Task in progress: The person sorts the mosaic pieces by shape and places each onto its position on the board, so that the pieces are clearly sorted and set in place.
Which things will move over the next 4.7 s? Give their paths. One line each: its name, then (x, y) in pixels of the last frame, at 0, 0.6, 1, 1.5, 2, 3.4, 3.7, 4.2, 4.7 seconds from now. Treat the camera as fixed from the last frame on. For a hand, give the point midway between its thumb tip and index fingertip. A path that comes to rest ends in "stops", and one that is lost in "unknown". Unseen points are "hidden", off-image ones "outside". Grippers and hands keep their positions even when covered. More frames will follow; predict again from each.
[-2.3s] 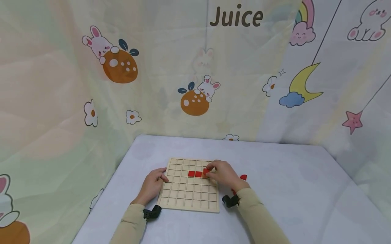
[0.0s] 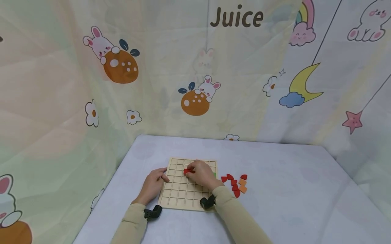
right hand: (187, 173) (185, 174) (186, 174) (186, 174) (191, 172) (223, 175) (230, 176) (237, 177) (243, 180)

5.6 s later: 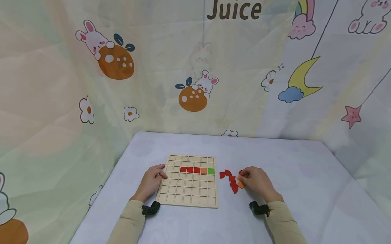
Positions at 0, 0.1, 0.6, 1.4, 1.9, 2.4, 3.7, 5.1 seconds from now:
orange square tile: (240, 178) (241, 178) (242, 177) (241, 175) (238, 176) (232, 174) (207, 167) (186, 167)
right hand: (242, 179) (243, 178) (246, 180) (244, 179) (242, 178) (234, 176) (209, 168) (187, 168)

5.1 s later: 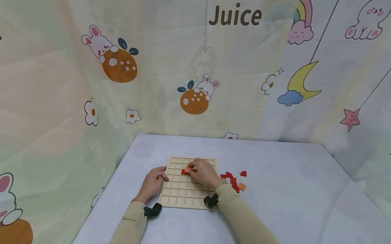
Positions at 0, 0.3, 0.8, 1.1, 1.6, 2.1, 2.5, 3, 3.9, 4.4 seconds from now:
orange square tile: (188, 169) (184, 169) (180, 168) (179, 170) stops
right hand: (189, 170) (184, 169) (181, 169) (180, 171) (180, 171) (179, 172) (184, 171) (191, 174) (219, 177) (228, 175)

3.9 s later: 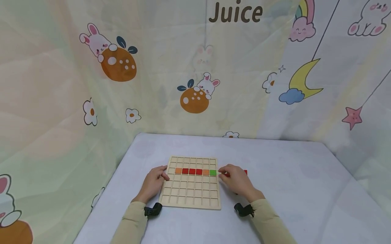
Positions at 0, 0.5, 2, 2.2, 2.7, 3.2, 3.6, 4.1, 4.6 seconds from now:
orange square tile: hidden hidden (243, 185) (243, 185) (242, 185) (243, 181) (242, 176) (236, 175) (223, 173)
right hand: (220, 176) (229, 175) (245, 187) (245, 188) (245, 188) (245, 184) (243, 178) (238, 177) (224, 175)

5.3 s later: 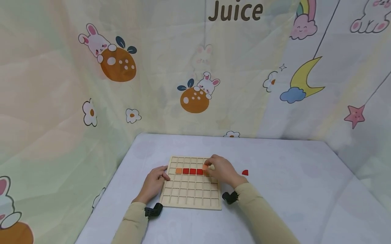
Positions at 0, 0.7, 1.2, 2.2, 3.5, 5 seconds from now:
orange square tile: (206, 167) (191, 166) (183, 169) (173, 170) stops
right hand: (206, 169) (191, 167) (183, 169) (174, 170) (177, 170) (215, 173)

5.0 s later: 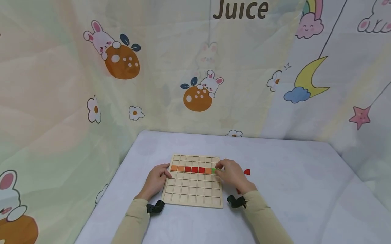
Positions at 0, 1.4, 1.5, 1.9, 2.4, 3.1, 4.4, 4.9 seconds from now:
right hand: (217, 172) (228, 176) (227, 176) (227, 176) (228, 176) (227, 174) (227, 173) (223, 176)

